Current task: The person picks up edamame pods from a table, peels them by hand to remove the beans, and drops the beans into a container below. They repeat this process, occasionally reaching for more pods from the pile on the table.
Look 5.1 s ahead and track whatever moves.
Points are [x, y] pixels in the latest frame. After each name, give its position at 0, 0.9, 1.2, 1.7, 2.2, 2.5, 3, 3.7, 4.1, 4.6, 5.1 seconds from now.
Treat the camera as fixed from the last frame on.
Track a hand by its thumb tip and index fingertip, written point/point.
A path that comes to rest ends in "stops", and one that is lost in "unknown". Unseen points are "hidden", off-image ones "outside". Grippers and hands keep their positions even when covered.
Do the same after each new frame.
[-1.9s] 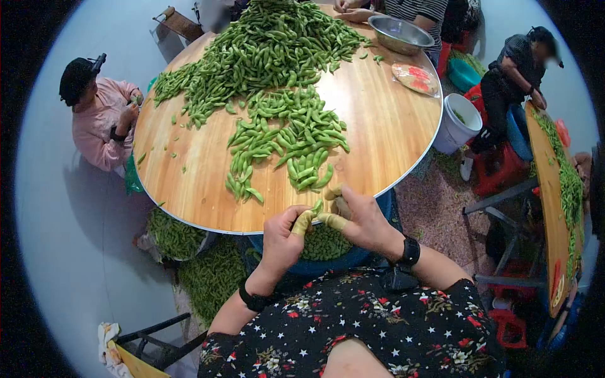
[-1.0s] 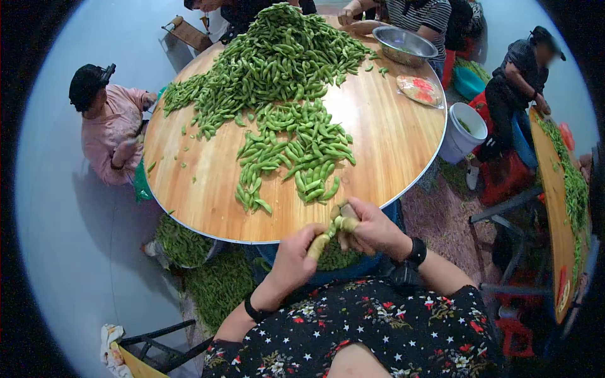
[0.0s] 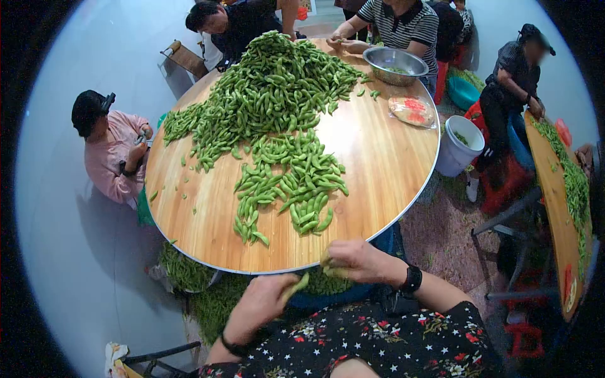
small wooden-handled knife: [337, 241] [336, 228] [334, 231] [331, 239] [328, 246] [341, 272] [344, 272] [336, 257] hidden hidden hidden
green edamame pod: hidden hidden [297, 123] [325, 222] [316, 236] [320, 249] [320, 243] [317, 231] [317, 225] [324, 229] hidden
left hand: [295, 289]/[297, 277] [298, 120]/[304, 118] [298, 123]/[301, 117] [310, 230]/[306, 223] [308, 249]/[311, 228] [310, 259]/[318, 240] [315, 256]/[315, 243] [318, 247]/[314, 232] [311, 242]/[311, 227] [318, 253]/[322, 230] [293, 244]/[300, 225]
right hand: [330, 273]/[325, 263] [331, 234]/[321, 230] [384, 170]/[369, 169] [327, 232]/[319, 227] [324, 250]/[313, 242] [324, 253]/[315, 252] [326, 245]/[317, 250] [320, 234]/[312, 235] [322, 234]/[324, 218] [327, 232]/[323, 218] [332, 261]/[326, 254]

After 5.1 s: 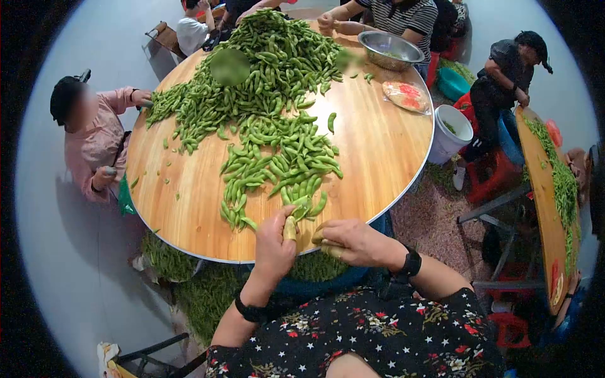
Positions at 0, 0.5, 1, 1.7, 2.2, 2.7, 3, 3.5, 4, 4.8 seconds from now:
green edamame pod: [299, 210] [317, 224] hidden hidden hidden hidden hidden hidden hidden hidden
small heap of edamame pods: [280, 163] [280, 163] [280, 163] [280, 163] [273, 166] [277, 172] [277, 168] [282, 177] [276, 171] [278, 173]
green edamame pod: hidden hidden hidden hidden hidden hidden hidden hidden [251, 119] [304, 207]
left hand: [287, 230]/[293, 209] [306, 249]/[312, 230] [240, 298]/[236, 282] [299, 222]/[294, 199] [293, 218]/[284, 195] [253, 226]/[215, 197] [254, 181]/[221, 156] [247, 124]/[247, 121] [246, 129]/[247, 120] [291, 222]/[296, 199]
right hand: [328, 248]/[322, 240] [322, 229]/[323, 222] [319, 247]/[323, 241] [310, 108]/[311, 103] [288, 109]/[286, 101] [339, 136]/[342, 130] [325, 139]/[325, 134] [389, 94]/[386, 89] [307, 186]/[306, 177] [312, 207]/[302, 209]

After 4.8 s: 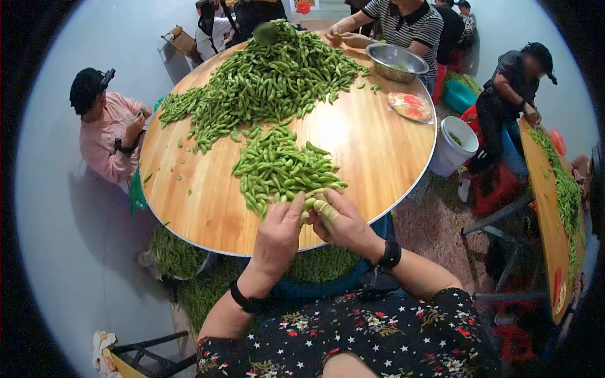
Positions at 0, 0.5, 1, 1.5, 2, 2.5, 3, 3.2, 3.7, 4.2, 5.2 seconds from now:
small wooden-handled knife: hidden [325, 221] [341, 254] [328, 237] [328, 234] [328, 232] [326, 233] [332, 228] [327, 220] [329, 230] hidden
green edamame pod: [308, 202] [313, 213] [315, 228] [315, 225] [323, 232] [306, 250] hidden hidden hidden hidden hidden
green edamame pod: hidden hidden hidden hidden hidden hidden hidden hidden [314, 208] [321, 224] [315, 223]
left hand: [296, 216]/[301, 195] [304, 224]/[311, 202] [309, 238]/[316, 220] [305, 236]/[308, 226] [318, 243]/[321, 228] [294, 259]/[299, 244] [291, 204]/[295, 195] [299, 197]/[306, 187] [306, 218]/[310, 207] [314, 234]/[319, 213] [304, 237]/[312, 219]
right hand: [316, 202]/[307, 204] [322, 223]/[312, 220] [324, 228]/[313, 229] [321, 231]/[318, 234] [325, 239]/[330, 225] [328, 241]/[324, 231] [321, 240]/[317, 232] [328, 232]/[318, 232] [324, 221]/[312, 216] [322, 230]/[313, 222] [318, 227]/[326, 213]

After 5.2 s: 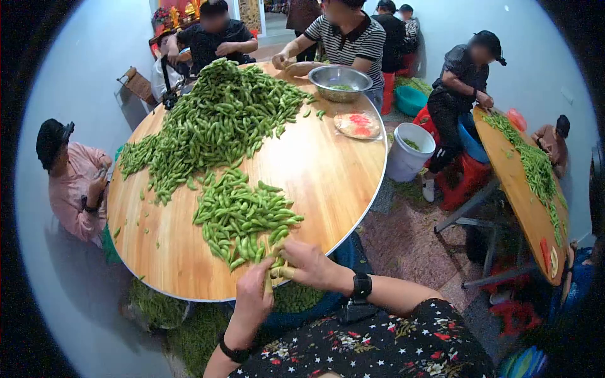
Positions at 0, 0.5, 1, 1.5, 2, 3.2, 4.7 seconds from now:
small wooden-handled knife: hidden hidden hidden [286, 257] [310, 282] [306, 284] hidden
green edamame pod: [276, 262] [278, 281] hidden hidden hidden hidden hidden
green edamame pod: hidden hidden hidden [261, 245] [279, 269] [276, 263] hidden
left hand: [268, 276]/[272, 259] [269, 301]/[267, 280] [242, 237]/[239, 227] [258, 259]/[259, 239] [267, 274]/[278, 259] [272, 274]/[270, 259] [257, 247]/[265, 239]
right hand: [279, 265]/[285, 251] [288, 276]/[283, 267] [294, 291]/[286, 286] [284, 261]/[274, 261] [287, 263]/[277, 269] [283, 265]/[274, 266] [289, 282]/[284, 276]

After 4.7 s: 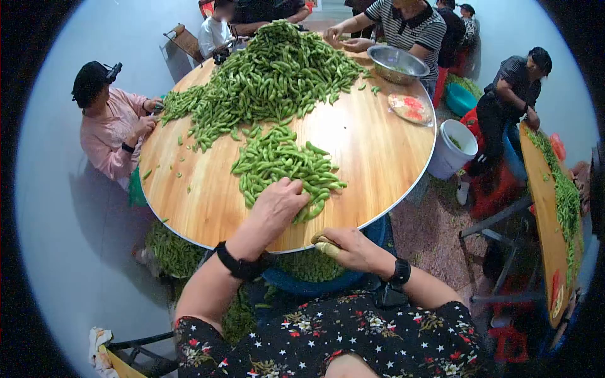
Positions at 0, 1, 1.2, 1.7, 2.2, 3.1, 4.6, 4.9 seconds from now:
small wooden-handled knife: hidden [336, 223] [334, 229] [329, 243] [325, 254] [333, 212] [340, 224] [338, 224]
green edamame pod: hidden [323, 216] [323, 234] [326, 237] [296, 255] hidden hidden hidden
green edamame pod: hidden hidden hidden hidden hidden [319, 197] [321, 224] [324, 230]
left hand: [295, 205]/[305, 198] [313, 223]/[312, 215] [314, 240]/[316, 232] [315, 253]/[322, 239] [291, 267]/[295, 258] [308, 210]/[317, 188] [311, 234]/[316, 220] [315, 256]/[320, 232]
right hand: [321, 246]/[317, 240] [331, 225]/[324, 216] [333, 235]/[329, 227] [323, 242]/[324, 233] [324, 260]/[322, 254] [330, 215]/[318, 205] [323, 231]/[329, 212] [326, 236]/[327, 221]

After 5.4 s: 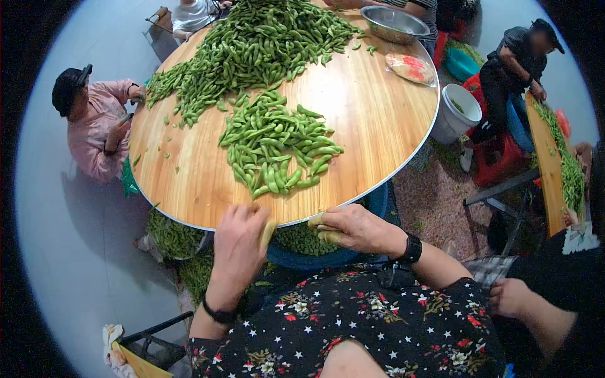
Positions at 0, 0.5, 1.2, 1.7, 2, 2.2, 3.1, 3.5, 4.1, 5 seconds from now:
small wooden-handled knife: [332, 194] [331, 194] [348, 234] hidden hidden hidden hidden [338, 193] [336, 218] hidden
green edamame pod: hidden [315, 177] [316, 203] [311, 204] [314, 206] [315, 206] hidden hidden hidden hidden
green edamame pod: hidden hidden hidden hidden hidden hidden hidden [324, 160] [313, 184] [313, 198]
left hand: [269, 229]/[268, 213] [302, 193]/[308, 179] [307, 208]/[317, 192] [300, 209]/[303, 204] [303, 214]/[307, 203] [305, 216]/[310, 206] [327, 155]/[332, 148] [315, 162]/[316, 149] [304, 204]/[307, 177] [307, 212]/[307, 191]
right hand: [325, 234]/[316, 224] [330, 198]/[317, 197] [325, 204]/[315, 205] [319, 209]/[314, 214] [316, 212]/[323, 194] [317, 216]/[320, 204] [324, 222]/[320, 215] [333, 200]/[320, 195] [321, 198]/[311, 186] [319, 196]/[311, 196]

